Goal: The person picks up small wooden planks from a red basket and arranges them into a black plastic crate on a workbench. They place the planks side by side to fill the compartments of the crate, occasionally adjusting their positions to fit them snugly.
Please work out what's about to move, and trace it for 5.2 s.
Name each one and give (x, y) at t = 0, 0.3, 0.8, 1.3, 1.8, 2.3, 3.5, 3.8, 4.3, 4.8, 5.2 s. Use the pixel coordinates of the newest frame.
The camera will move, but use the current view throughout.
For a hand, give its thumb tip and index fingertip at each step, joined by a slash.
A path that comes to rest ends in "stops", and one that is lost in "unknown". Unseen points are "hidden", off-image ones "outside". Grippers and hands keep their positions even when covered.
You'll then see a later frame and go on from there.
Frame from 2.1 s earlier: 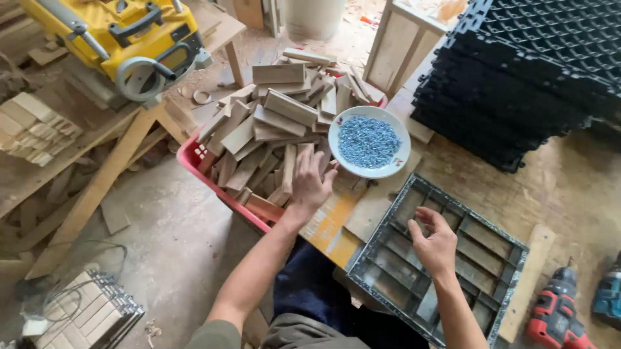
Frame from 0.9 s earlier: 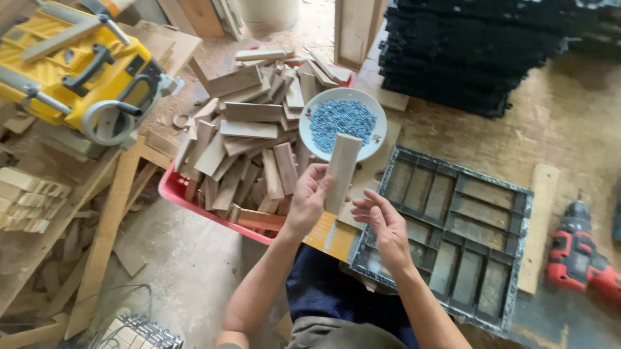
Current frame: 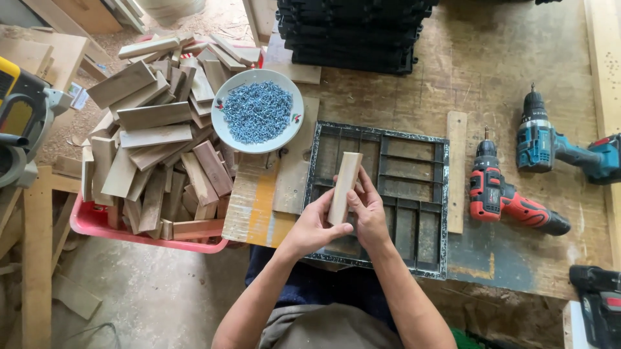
pinkish wooden plank with a pale edge: (344, 188) (329, 168) (327, 149) (324, 151) (325, 155) (324, 154) (327, 154) (326, 153) stops
left hand: (356, 228)/(347, 183) (336, 207)/(326, 183) (319, 200)/(308, 176) (322, 197)/(309, 173) (326, 184)/(316, 164) (328, 185)/(318, 166) (329, 188)/(319, 165) (327, 195)/(316, 165) (336, 195)/(313, 163) (334, 195)/(315, 168) (322, 185)/(318, 175)
right hand: (348, 191)/(356, 163) (324, 168)/(341, 139) (319, 151)/(335, 122) (317, 150)/(336, 126) (323, 139)/(329, 120) (319, 150)/(328, 123) (325, 182)/(328, 131) (323, 196)/(325, 131) (319, 191)/(320, 133) (325, 192)/(315, 144) (321, 189)/(317, 139)

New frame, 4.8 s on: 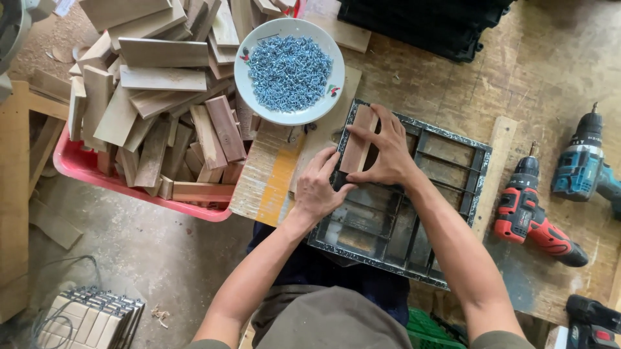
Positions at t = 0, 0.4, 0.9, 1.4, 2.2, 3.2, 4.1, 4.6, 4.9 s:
brown streaked wooden plank: (163, 79) (163, 79) (163, 79) (163, 79) (163, 79) (163, 79) (191, 97) (194, 104) (199, 153)
plain tan wooden plank: (167, 99) (167, 99) (167, 99) (167, 99) (167, 99) (167, 99) hidden hidden (182, 113)
yellowish grey wooden plank: (164, 53) (164, 53) (164, 53) (164, 53) (164, 53) (164, 53) (180, 76) (180, 87) (164, 149)
left hand: (354, 187)/(340, 154) (344, 174)/(342, 162) (344, 178)/(339, 170) (344, 186)/(341, 152) (362, 179)/(340, 141) (220, 139)/(188, 127) (183, 118)/(165, 69) (177, 123)/(163, 87) (213, 156)/(207, 156)
right hand: (346, 182)/(346, 128) (343, 180)/(350, 123) (347, 186)/(347, 127) (344, 180)/(364, 115) (353, 98)/(374, 66) (286, 158)/(283, 133) (226, 142)/(220, 122) (225, 153)/(215, 134) (225, 153)/(227, 117)

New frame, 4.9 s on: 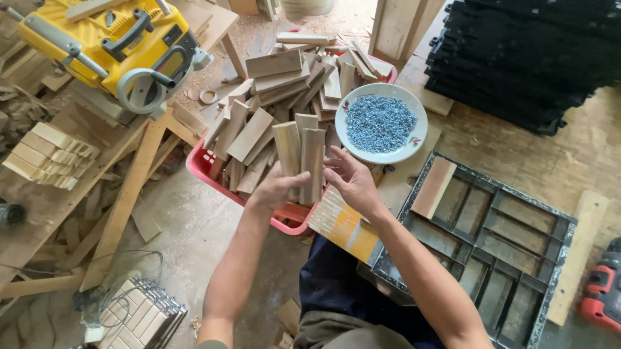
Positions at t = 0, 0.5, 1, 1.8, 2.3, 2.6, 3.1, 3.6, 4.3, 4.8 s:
brown streaked wooden plank: (312, 166) (421, 216) (481, 238) (466, 209) (454, 205) (450, 218) (453, 222) (492, 201) (458, 201) (460, 197)
plain tan wooden plank: (307, 136) (395, 191) (419, 194) (430, 200) (421, 195) (421, 205) (421, 208) (413, 187) stops
yellowish grey wooden plank: (289, 158) (378, 208) (401, 205) (411, 217) (402, 210) (398, 216) (400, 219) (401, 203) stops
left hand: (321, 171)/(315, 170) (418, 229)/(397, 211) (420, 212)/(409, 190) (454, 244)/(429, 220) (441, 229)/(415, 205) (434, 243)/(422, 207) (428, 241)/(417, 211) (427, 211)/(417, 208) (420, 211)/(411, 207) (420, 210)/(409, 205)
right hand: (325, 173)/(331, 146) (431, 203)/(415, 192) (504, 230)/(464, 208) (478, 212)/(492, 190) (450, 219)/(485, 194) (435, 261)/(432, 216) (522, 208)/(515, 185) (485, 200)/(498, 185) (426, 239)/(450, 178) (434, 235)/(453, 174)

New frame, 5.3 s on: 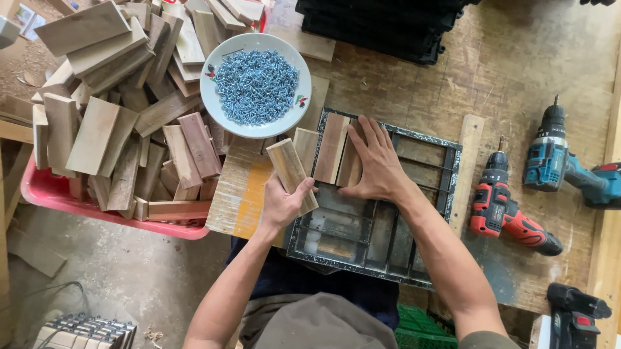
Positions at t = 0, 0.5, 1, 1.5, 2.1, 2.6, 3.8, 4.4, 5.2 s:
brown streaked wooden plank: (353, 154) (354, 157) (352, 162) (374, 170) stops
plain tan wooden plank: (305, 154) (303, 155) (302, 156) (376, 165) (366, 176) (366, 182) (372, 159) (375, 164) (373, 166)
yellowish grey wooden plank: (292, 176) (292, 178) (290, 179) (324, 182) (326, 187) (316, 194) (310, 159) (322, 161) (329, 162)
left hand: (315, 179)/(305, 174) (316, 179)/(304, 175) (312, 180)/(300, 172) (323, 173)/(338, 156) (368, 213)/(353, 190) (352, 216)/(348, 206) (308, 148)/(320, 139) (310, 149)/(319, 170) (337, 161)/(329, 151)
right hand: (341, 197)/(348, 128) (384, 99)/(399, 63) (343, 89)/(360, 54) (406, 150)/(384, 134) (373, 243)/(373, 189) (344, 255)/(326, 216) (362, 144)/(382, 122) (362, 150)/(382, 128) (360, 150)/(380, 137)

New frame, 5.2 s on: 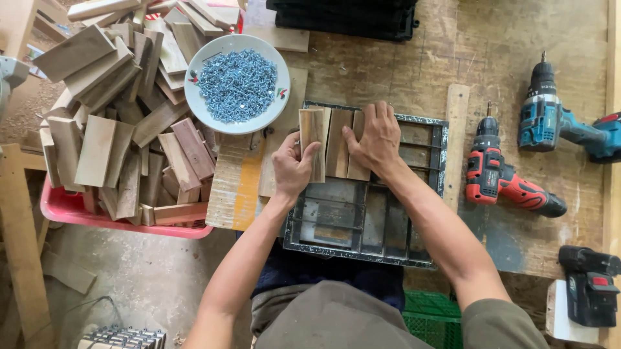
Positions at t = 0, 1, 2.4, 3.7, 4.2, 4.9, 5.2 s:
yellowish grey wooden plank: (312, 145) (313, 145) (316, 144) (391, 156) (406, 121) (405, 129) (406, 128)
left hand: (320, 143)/(311, 135) (318, 142)/(311, 138) (328, 151)/(311, 138) (368, 147)/(363, 123) (387, 193)/(372, 127) (379, 196)/(368, 125) (379, 195)/(369, 124)
right hand: (346, 132)/(364, 117) (362, 103)/(373, 123) (355, 101)/(362, 114) (401, 144)/(378, 134) (411, 120)/(407, 108) (395, 141)/(395, 126) (404, 146)/(406, 116)

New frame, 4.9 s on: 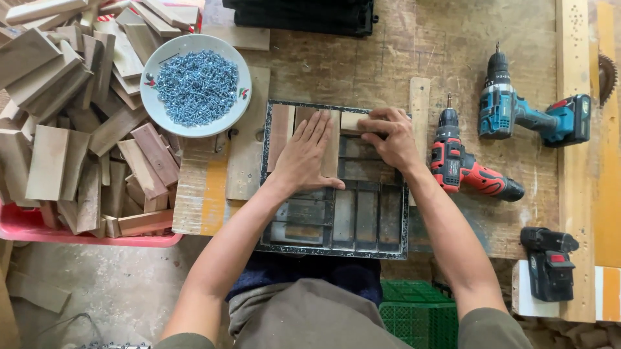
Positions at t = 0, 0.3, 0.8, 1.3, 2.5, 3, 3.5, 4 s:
left hand: (348, 192)/(333, 121) (348, 190)/(334, 120) (356, 133)/(348, 104) (354, 134)/(352, 112) (336, 162)/(322, 118) (185, 144)/(177, 133) (161, 163)/(141, 162) (86, 180)/(32, 173)
right hand: (363, 136)/(361, 121) (371, 140)/(371, 111) (387, 136)/(388, 113) (386, 137)/(388, 115) (349, 137)/(366, 106) (245, 155)/(240, 128) (195, 167)/(184, 155) (100, 159)/(104, 145)

